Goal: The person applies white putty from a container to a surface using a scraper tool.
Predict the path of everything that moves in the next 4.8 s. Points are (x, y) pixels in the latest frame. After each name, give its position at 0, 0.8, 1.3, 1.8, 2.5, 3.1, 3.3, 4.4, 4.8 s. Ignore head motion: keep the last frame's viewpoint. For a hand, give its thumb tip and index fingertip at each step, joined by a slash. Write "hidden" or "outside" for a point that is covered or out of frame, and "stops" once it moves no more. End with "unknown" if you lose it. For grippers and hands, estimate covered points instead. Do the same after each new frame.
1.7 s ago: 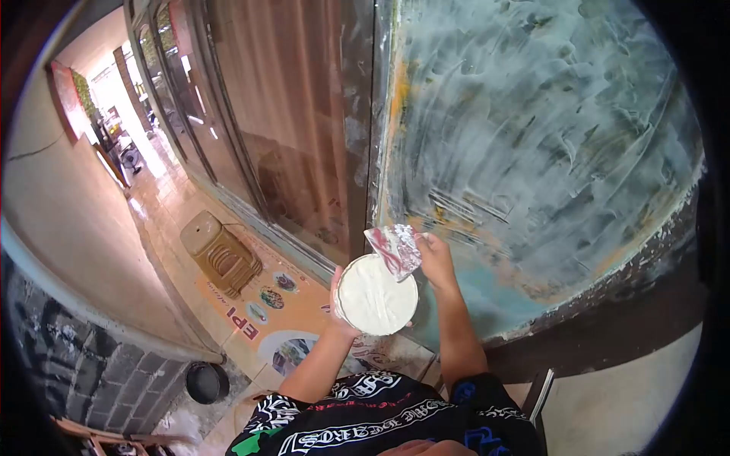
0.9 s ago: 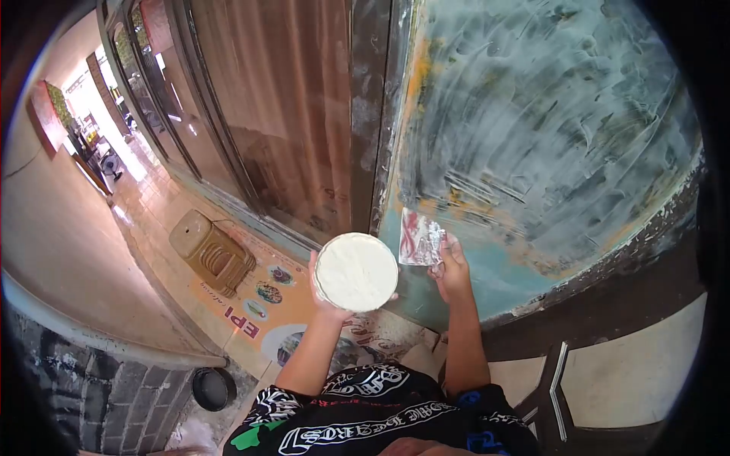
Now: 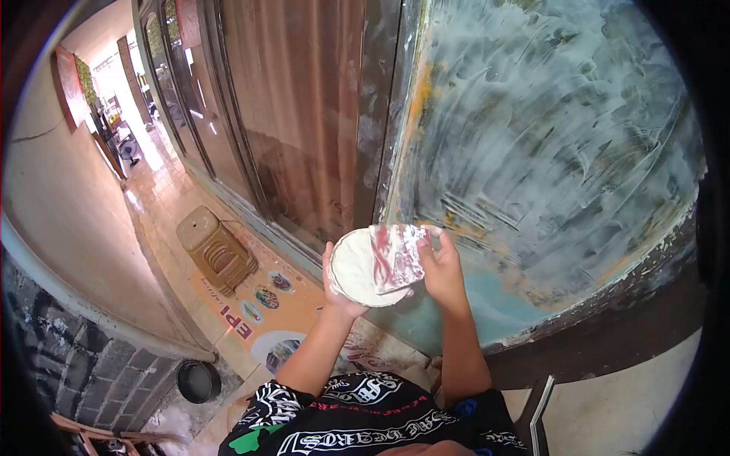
round container of white putty: (372, 267) (377, 238) (380, 253) (380, 254) (378, 255) (393, 235) (400, 215) (408, 96) (402, 112)
red putty-smeared scraper: (398, 256) (411, 212) (396, 223) (392, 228) (396, 213) (420, 189) (431, 156) outside hidden
left hand: (331, 242)/(376, 232) (329, 203)/(390, 195) (326, 215)/(381, 206) (330, 216)/(384, 205) (335, 214)/(390, 208) (345, 196)/(397, 185) (351, 176)/(403, 166) (342, 71)/(407, 51) (339, 86)/(399, 70)
right hand: (421, 240)/(419, 228) (431, 178)/(420, 172) (398, 182)/(385, 179) (392, 182)/(377, 182) (399, 169)/(383, 169) (430, 146)/(418, 150) (447, 112)/(443, 124) unknown

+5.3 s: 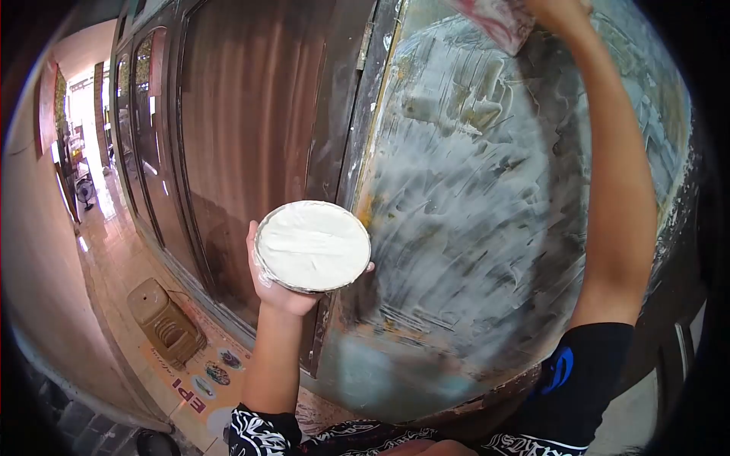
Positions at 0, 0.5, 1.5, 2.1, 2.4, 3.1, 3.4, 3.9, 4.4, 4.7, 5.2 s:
round container of white putty: (313, 246) hidden hidden (297, 259) (292, 262) (314, 268) (312, 271) (317, 272) (314, 268) (334, 270) (346, 270)
red putty-smeared scraper: (500, 18) (487, 21) (453, 58) (461, 55) (430, 129) (472, 118) (576, 38) (581, 35) (593, 47) (509, 114) (527, 120)
right hand: outside outside (465, 28)/(475, 24) (478, 27)/(487, 23) (442, 96)/(450, 82) (484, 84)/(492, 74) (599, 17)/(595, 24) (595, 19)/(596, 28) (614, 35)/(612, 43) (527, 86)/(533, 79) (551, 96)/(552, 91)

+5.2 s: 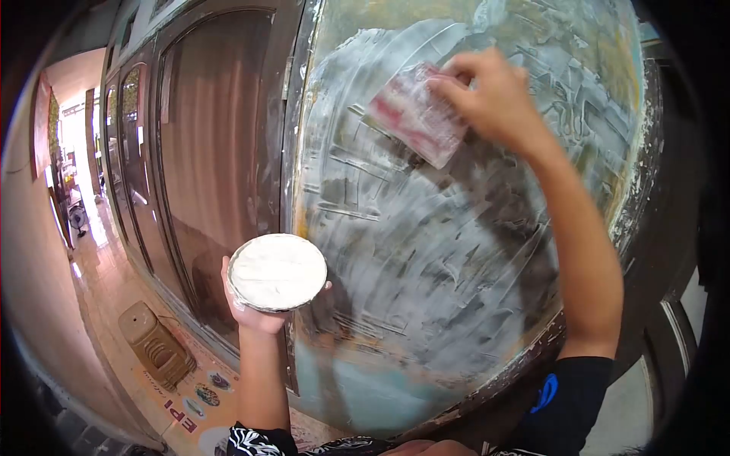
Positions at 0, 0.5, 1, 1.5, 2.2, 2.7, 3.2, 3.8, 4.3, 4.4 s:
round container of white putty: (277, 272) (267, 277) (269, 278) (275, 281) (244, 287) (233, 289) (222, 291) (221, 294) (218, 304) (213, 307)
red putty-smeared scraper: (419, 114) (446, 106) (503, 74) (535, 51) (425, 126) (421, 65) (388, 81) (369, 71) (342, 222) (403, 139)
left hand: (223, 259)/(264, 237) (214, 265)/(255, 242) (217, 268)/(262, 244) (224, 271)/(263, 249) (193, 280)/(227, 254) unknown
right hand: (436, 84)/(446, 80) (466, 73)/(480, 72) (525, 46)/(529, 58) (558, 34)/(560, 42) (445, 97)/(458, 91) (427, 50)/(435, 51) (396, 54)/(412, 53) (379, 46)/(393, 47) (350, 207)/(360, 202) (420, 112)/(438, 104)

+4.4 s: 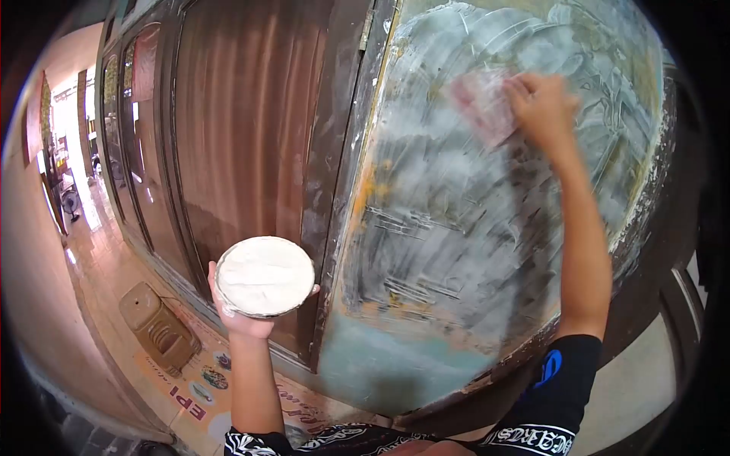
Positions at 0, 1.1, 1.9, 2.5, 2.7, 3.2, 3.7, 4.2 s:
round container of white putty: (265, 277) (316, 290) (325, 289) (319, 293) (303, 299) (274, 314) (257, 321) (255, 318)
red putty-smeared scraper: (485, 106) (443, 241) (495, 165) (424, 271) (470, 169) (388, 283) (395, 281) (435, 253)
left hand: (211, 266)/(249, 243) (257, 283)/(301, 256) (265, 279)/(311, 253) (260, 285)/(305, 260) (245, 291)/(286, 264) (217, 309)/(252, 283) (201, 316)/(237, 289) (199, 310)/(238, 285)
right hand: (506, 85)/(517, 81) (454, 244)/(458, 237) (518, 148)/(521, 142) (433, 272)/(438, 268) (487, 154)/(495, 148) (399, 284)/(405, 278) (409, 277)/(414, 271) (454, 246)/(462, 240)

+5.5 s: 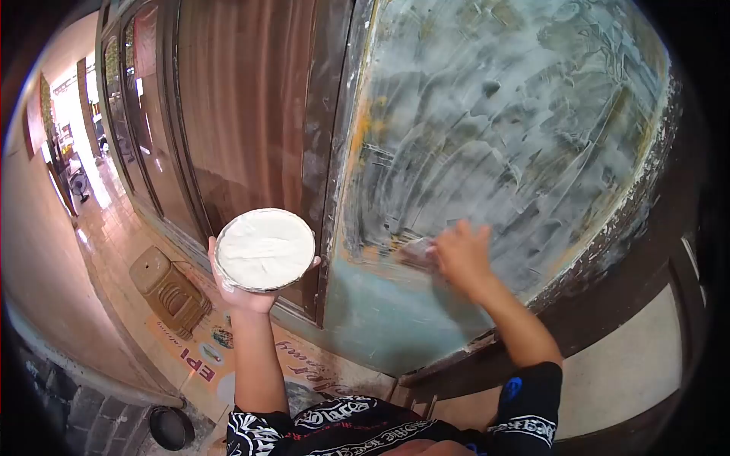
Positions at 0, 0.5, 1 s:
red putty-smeared scraper: (420, 252) (468, 220) (517, 188)
right hand: (435, 249)/(440, 244) (488, 218)/(493, 213) (539, 193)/(544, 190)

